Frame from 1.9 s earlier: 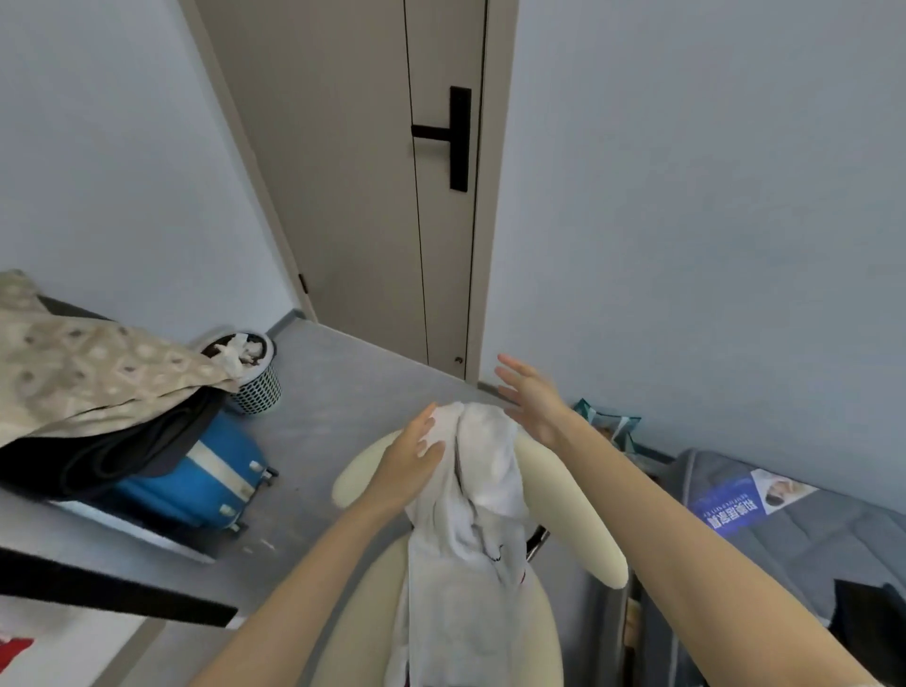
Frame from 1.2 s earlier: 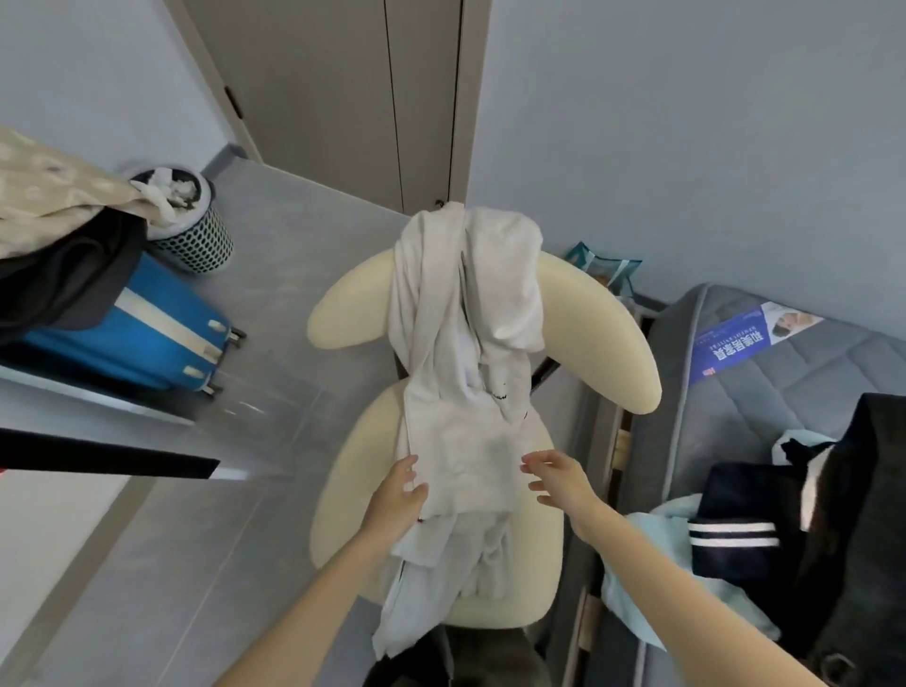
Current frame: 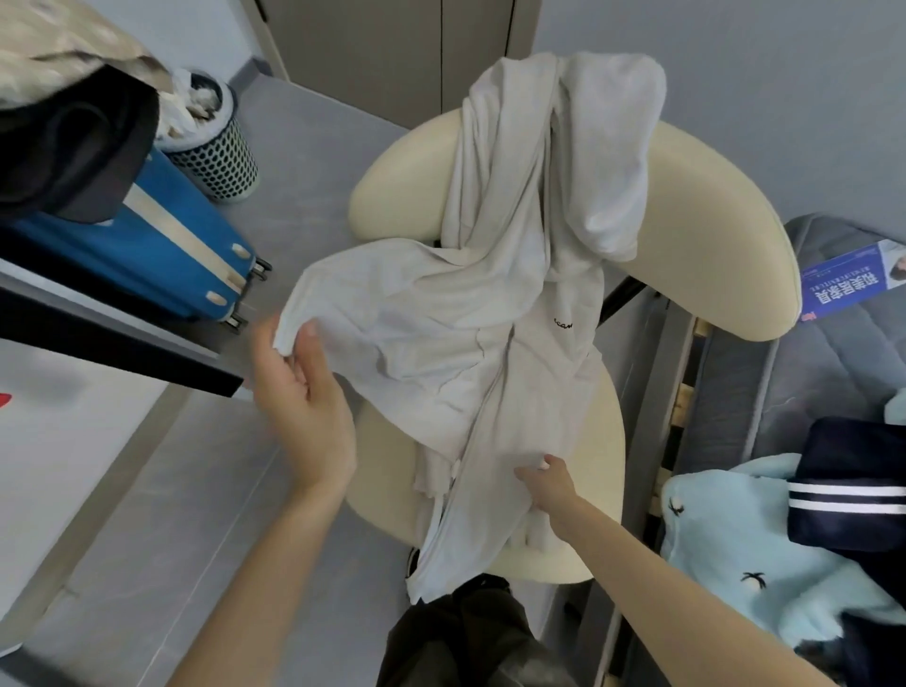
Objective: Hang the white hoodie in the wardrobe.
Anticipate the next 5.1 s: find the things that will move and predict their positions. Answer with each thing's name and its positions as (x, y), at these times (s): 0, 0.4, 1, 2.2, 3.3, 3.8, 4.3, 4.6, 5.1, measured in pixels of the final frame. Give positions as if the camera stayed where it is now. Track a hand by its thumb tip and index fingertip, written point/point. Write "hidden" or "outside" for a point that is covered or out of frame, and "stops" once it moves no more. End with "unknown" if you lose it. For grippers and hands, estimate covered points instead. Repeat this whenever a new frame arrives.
white zip hoodie with red stripes: (503, 312) (518, 308) (528, 308) (514, 332) stops
left hand: (306, 326)/(304, 307) (369, 388)/(390, 351) (469, 511)/(476, 488) (459, 474)/(454, 465) (534, 438)/(517, 447) (523, 424)/(523, 427) (490, 422)/(497, 426) (491, 460)/(490, 455) (511, 492)/(502, 480)
right hand: (517, 469)/(538, 459) (600, 461)/(590, 469) (589, 490)/(600, 462) (512, 506)/(502, 504) (528, 490)/(519, 484) (518, 496)/(518, 504) (515, 509)/(508, 508) (542, 510)/(532, 513) (534, 505)/(521, 506)

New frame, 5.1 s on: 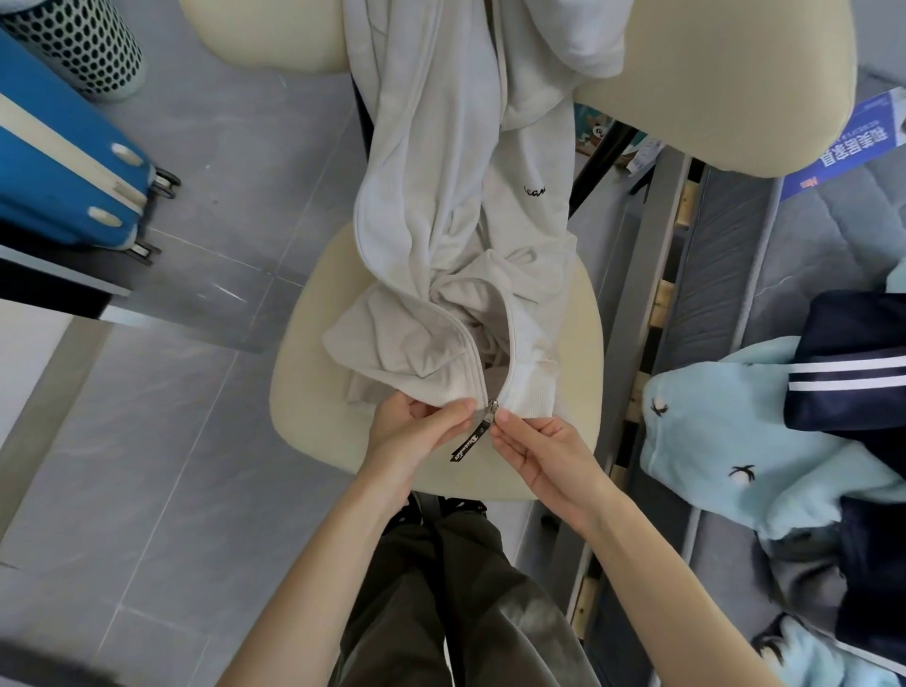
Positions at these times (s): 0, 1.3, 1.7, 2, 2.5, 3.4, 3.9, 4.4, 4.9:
white zip hoodie with red stripes: (467, 195) (467, 205) (466, 207) (467, 210) (470, 223) (461, 227) (461, 227) (463, 227) (450, 199)
left hand: (472, 403)/(462, 390) (472, 402)/(472, 409) (467, 421)/(464, 438) (473, 426)/(461, 440) (455, 451)/(450, 457) (441, 424)/(442, 419) (446, 439)/(452, 436) (417, 485)/(407, 487) (422, 427)/(415, 439)
right hand: (501, 414)/(485, 418) (493, 415)/(487, 421) (488, 430)/(479, 439) (491, 424)/(475, 450) (467, 447)/(466, 469) (460, 419)/(466, 420) (458, 428)/(454, 433) (453, 381)/(450, 387) (436, 360)/(436, 371)

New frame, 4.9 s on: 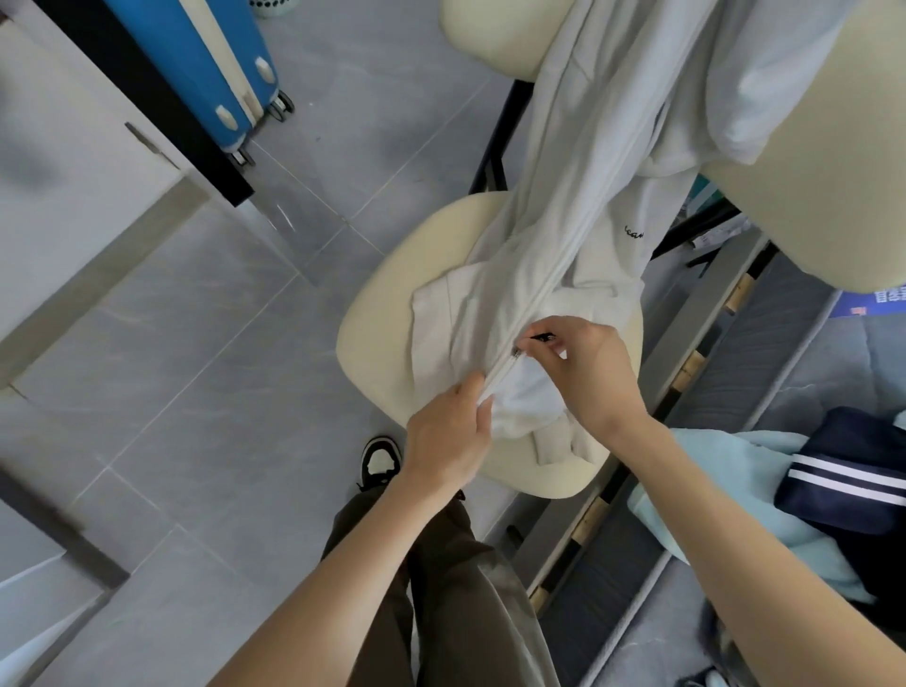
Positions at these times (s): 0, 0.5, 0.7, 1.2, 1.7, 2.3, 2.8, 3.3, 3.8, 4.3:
white zip hoodie with red stripes: (587, 212) (642, 121) (668, 80) (596, 103) (502, 275) (540, 272) (529, 270) (526, 277) (545, 301) (536, 272)
left hand: (485, 390)/(477, 398) (478, 357)/(431, 340) (550, 235)/(519, 259) (387, 292)/(366, 325) (516, 134)/(495, 171) (495, 218)/(484, 250) (475, 299)/(463, 324) (457, 262)/(457, 258) (548, 258)/(547, 239) (539, 28)/(562, 20)
right hand: (524, 337)/(519, 347) (572, 176)/(564, 184) (636, 120)/(630, 126) outside outside (612, 111)/(593, 133) (626, 105)/(606, 131) (588, 211)/(608, 199) (601, 347)/(559, 327) (638, 296)/(618, 265)

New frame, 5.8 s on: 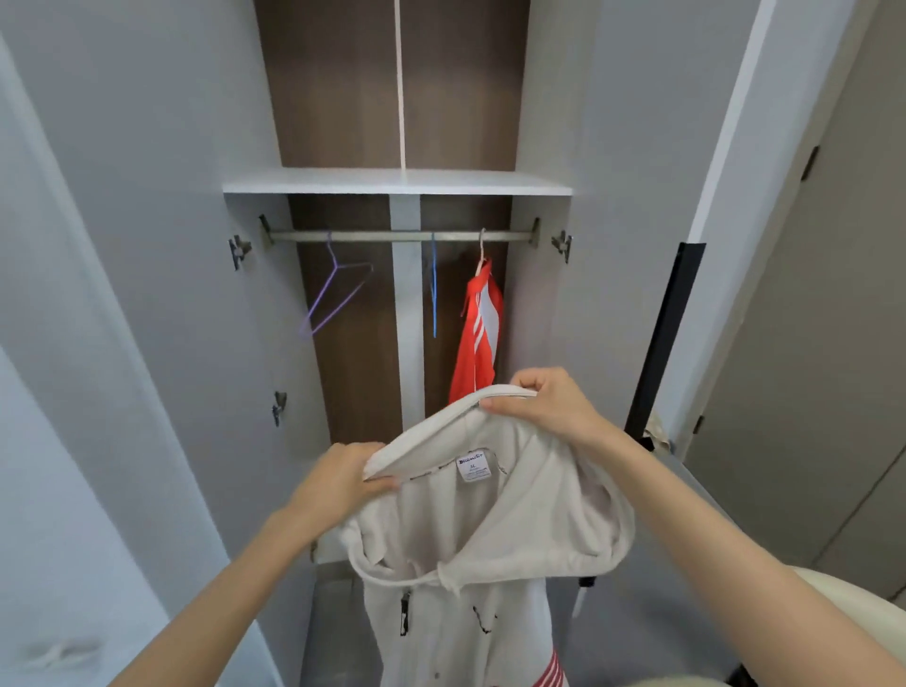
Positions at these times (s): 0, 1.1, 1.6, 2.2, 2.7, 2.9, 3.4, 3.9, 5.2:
white zip hoodie with red stripes: (474, 559) (348, 370) (350, 352) (364, 350) (397, 394) (406, 418) (373, 468) (334, 484) (385, 481)
blue clothes hanger: (435, 286) (435, 286) (426, 284) (442, 280) (473, 318) (478, 325) (459, 387) (435, 473) (491, 398)
left hand: (404, 484)/(394, 477) (322, 313)/(330, 312) (348, 299)/(349, 301) (364, 294)/(365, 298) (393, 320)/(394, 325) (394, 333)/(395, 337) (362, 376)/(364, 377) (391, 399)/(401, 394) (419, 348)/(424, 350)
right hand: (480, 404)/(519, 414) (379, 291)/(378, 283) (419, 285)/(435, 271) (445, 263)/(443, 263) (464, 298)/(486, 316) (475, 311)/(498, 338) (464, 361)/(470, 375) (425, 440)/(423, 450) (465, 479)/(462, 475)

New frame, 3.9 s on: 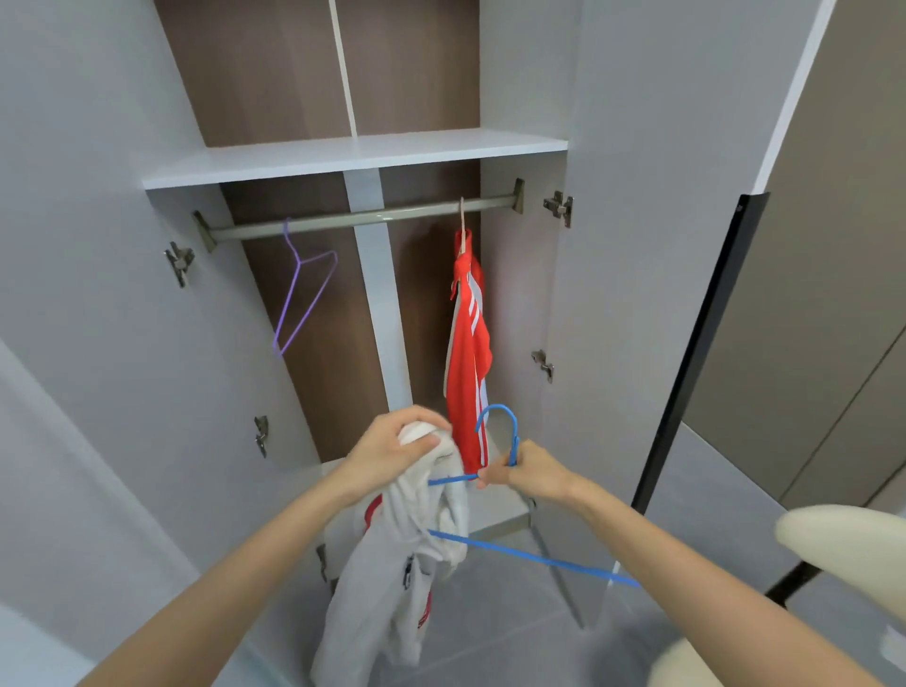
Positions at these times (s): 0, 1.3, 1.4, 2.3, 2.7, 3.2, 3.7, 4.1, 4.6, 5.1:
white zip hoodie with red stripes: (394, 559) (457, 542) (455, 537) (484, 538) (518, 546) (529, 546) (556, 536) (588, 518) (604, 531) (591, 541)
blue clothes hanger: (495, 507) (562, 418) (561, 409) (480, 414) (520, 410) (532, 432) (559, 408) (572, 387) (580, 389) (582, 399)
left hand: (436, 436)/(449, 428) (469, 372)/(471, 372) (465, 368)/(469, 370) (393, 432)/(400, 427) (437, 410)/(446, 411) (426, 374)/(437, 381) (434, 387)/(417, 372) (486, 413)/(498, 411) (447, 435)/(437, 409) (526, 402)/(532, 419)
right hand: (480, 472)/(478, 483) (543, 515)/(536, 509) (541, 551)/(520, 526) (609, 439)/(581, 424) (535, 435)/(548, 384) (541, 476)/(545, 454) (557, 407)/(582, 438) (573, 384)/(610, 418) (585, 388)/(626, 419) (588, 393)/(618, 430)

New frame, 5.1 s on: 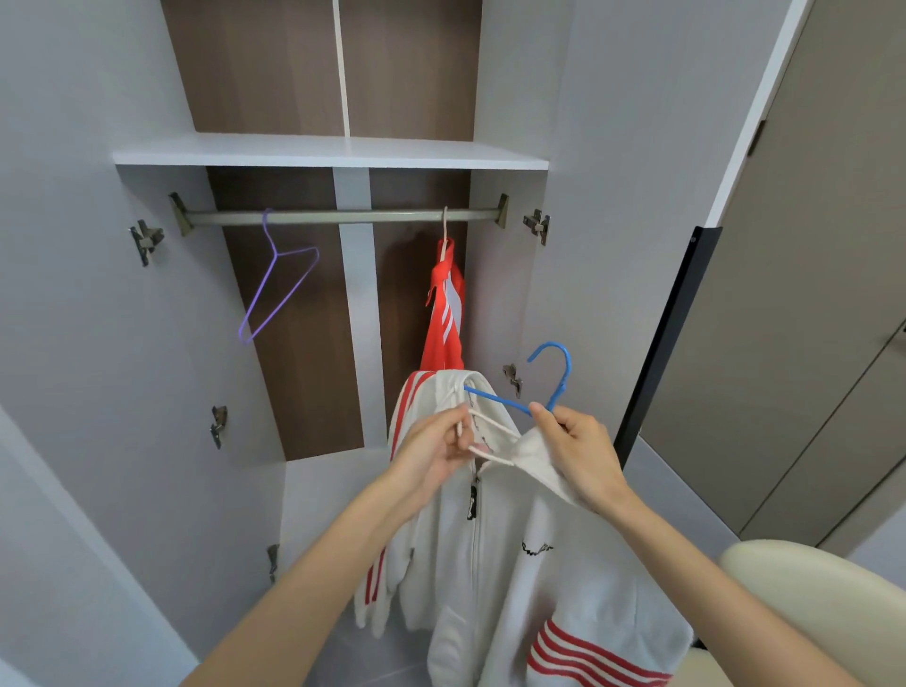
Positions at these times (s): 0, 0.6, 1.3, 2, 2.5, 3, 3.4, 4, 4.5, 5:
white zip hoodie with red stripes: (517, 552) (521, 544) (487, 544) (516, 560) (529, 559) (519, 586) (513, 585) (484, 569) (501, 567) (515, 512)
blue clothes hanger: (528, 411) (509, 403) (506, 408) (485, 431) (516, 429) (514, 472) (508, 476) (494, 458) (484, 441) (478, 375)
left hand: (470, 409)/(471, 425) (424, 498)/(425, 532) (499, 496)/(505, 496) (438, 436)/(418, 455) (425, 441)/(409, 441) (411, 441)/(392, 455) (393, 432)/(395, 454) (345, 412)/(351, 411) (418, 459)/(414, 415) (423, 385)/(403, 409)
right hand: (533, 405)/(557, 444) (516, 399)/(554, 428) (509, 395)/(506, 433) (483, 407)/(498, 445) (516, 399)/(537, 438) (512, 430)/(541, 466) (505, 442)/(535, 475) (495, 435)/(519, 471) (488, 414)/(494, 453) (482, 354)/(484, 392)

